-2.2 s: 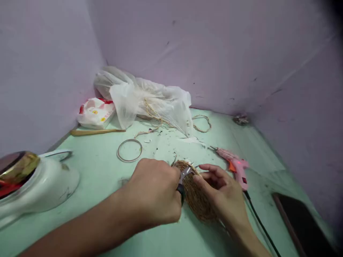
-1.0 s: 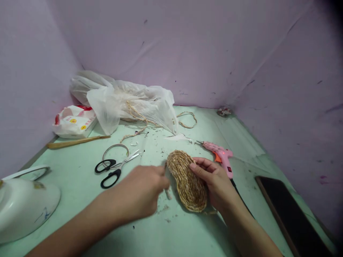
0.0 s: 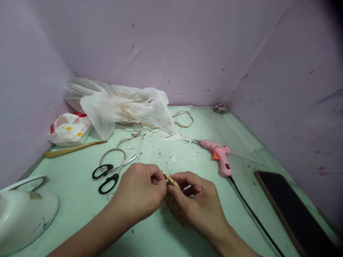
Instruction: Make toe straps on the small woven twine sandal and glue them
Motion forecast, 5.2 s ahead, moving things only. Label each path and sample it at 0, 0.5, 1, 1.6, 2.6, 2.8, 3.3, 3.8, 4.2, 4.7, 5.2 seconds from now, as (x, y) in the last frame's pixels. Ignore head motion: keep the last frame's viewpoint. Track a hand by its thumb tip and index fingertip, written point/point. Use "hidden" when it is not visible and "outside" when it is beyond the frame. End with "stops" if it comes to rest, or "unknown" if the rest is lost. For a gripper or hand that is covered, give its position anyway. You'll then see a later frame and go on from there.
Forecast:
woven twine sandal sole: (176, 203) (178, 196) (175, 204) (176, 206) (174, 207) (175, 207) (174, 190) (172, 185) (171, 185) (171, 185) (171, 182)
short twine strap piece: (168, 178) (166, 176) (169, 177) (172, 178) (170, 178) (172, 179) (170, 166) (172, 165) (170, 163) stops
left hand: (161, 181)/(164, 191) (165, 180)/(167, 188) (164, 182)/(166, 189) (167, 178)/(169, 189) (166, 182)/(168, 188) (170, 175)/(171, 187) (153, 172)/(161, 171) (160, 177)/(164, 179) (160, 174)/(161, 176) (156, 172)/(159, 176) (162, 172)/(160, 170)
right hand: (170, 187)/(167, 183) (174, 180)/(175, 180) (171, 185)/(170, 185) (170, 183)/(170, 184) (171, 186)/(169, 183) (171, 183)/(170, 179) (179, 169)/(180, 164) (178, 170)/(180, 165) (176, 169)/(178, 166) (177, 168)/(179, 166) (178, 167)/(179, 164)

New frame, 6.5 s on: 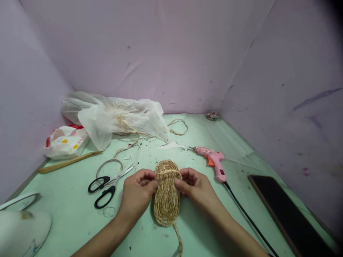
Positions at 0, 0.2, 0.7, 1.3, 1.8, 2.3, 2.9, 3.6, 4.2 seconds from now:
woven twine sandal sole: (167, 194) (159, 204) (164, 205) (163, 204) (159, 205) (163, 204) (157, 194) (162, 203) (162, 206)
short twine strap piece: (168, 172) (168, 184) (177, 201) (175, 200) (176, 198) (174, 200) (167, 173) (169, 176) (168, 179)
left hand: (159, 181)/(156, 179) (156, 186)/(158, 185) (162, 187)/(169, 188) (160, 188)/(167, 192) (157, 183)/(164, 186) (161, 188)/(168, 189) (157, 175)/(153, 175) (158, 176)/(156, 176) (160, 180)/(157, 178)
right hand: (172, 183)/(175, 179) (182, 205)/(177, 204) (168, 188)/(168, 186) (169, 189)/(168, 183) (171, 190)/(170, 187) (169, 190)/(167, 179) (174, 180)/(167, 173) (168, 186)/(168, 178) (168, 191)/(165, 178)

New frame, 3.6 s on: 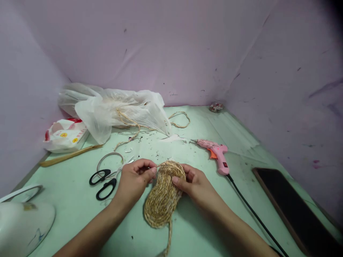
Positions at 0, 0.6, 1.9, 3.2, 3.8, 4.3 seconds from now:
woven twine sandal sole: (163, 195) (163, 199) (162, 190) (163, 192) (163, 193) (170, 186)
short twine strap piece: (170, 168) (169, 172) (162, 172) (166, 169) (166, 169) (169, 164)
left hand: (158, 169)/(157, 169) (161, 173)/(158, 171) (152, 172)/(153, 164) (153, 175)/(155, 179) (155, 177)/(151, 176) (160, 176)/(154, 175)
right hand: (170, 178)/(169, 171) (169, 183)/(166, 171) (175, 178)/(174, 164) (175, 178)/(174, 167) (175, 178)/(175, 167) (182, 162)/(178, 161)

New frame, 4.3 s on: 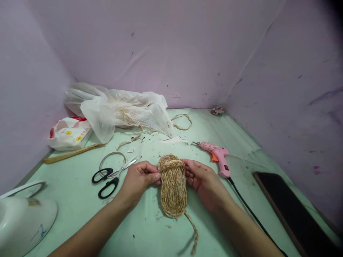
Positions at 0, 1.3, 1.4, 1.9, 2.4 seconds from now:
woven twine sandal sole: (173, 186) (175, 191) (174, 191) (174, 191) (175, 212)
short twine strap piece: (171, 165) (175, 173) (174, 171) (174, 168) (185, 185)
left hand: (162, 177)/(156, 175) (163, 181)/(158, 178) (162, 180)/(158, 177) (162, 180)/(157, 178) (168, 189)/(165, 187)
right hand: (185, 163)/(180, 162) (185, 170)/(186, 165) (184, 169)/(185, 165) (187, 164)/(185, 163) (176, 180)/(172, 180)

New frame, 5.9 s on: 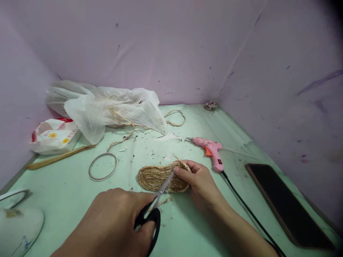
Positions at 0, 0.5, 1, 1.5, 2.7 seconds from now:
black-handled scissors: (156, 204) (156, 201) (154, 201) (136, 179) (141, 165)
left hand: (147, 216)/(150, 227) (150, 214)/(148, 230) (150, 212)/(145, 229) (141, 186)/(138, 182) (140, 171)/(142, 166)
right hand: (174, 168)/(173, 165) (172, 170)/(172, 165) (173, 170)/(174, 166) (172, 170)/(173, 167) (177, 181)/(172, 163)

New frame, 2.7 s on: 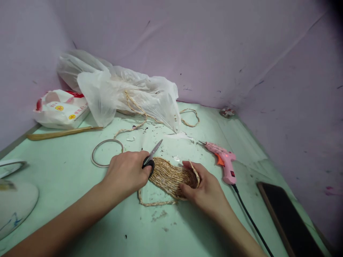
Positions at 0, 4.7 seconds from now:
black-handled scissors: (150, 159) (174, 200)
short twine strap piece: (195, 173) (209, 177)
left hand: (147, 165)/(149, 161) (167, 211)/(165, 215)
right hand: (186, 185)/(182, 164) (189, 174)/(199, 173)

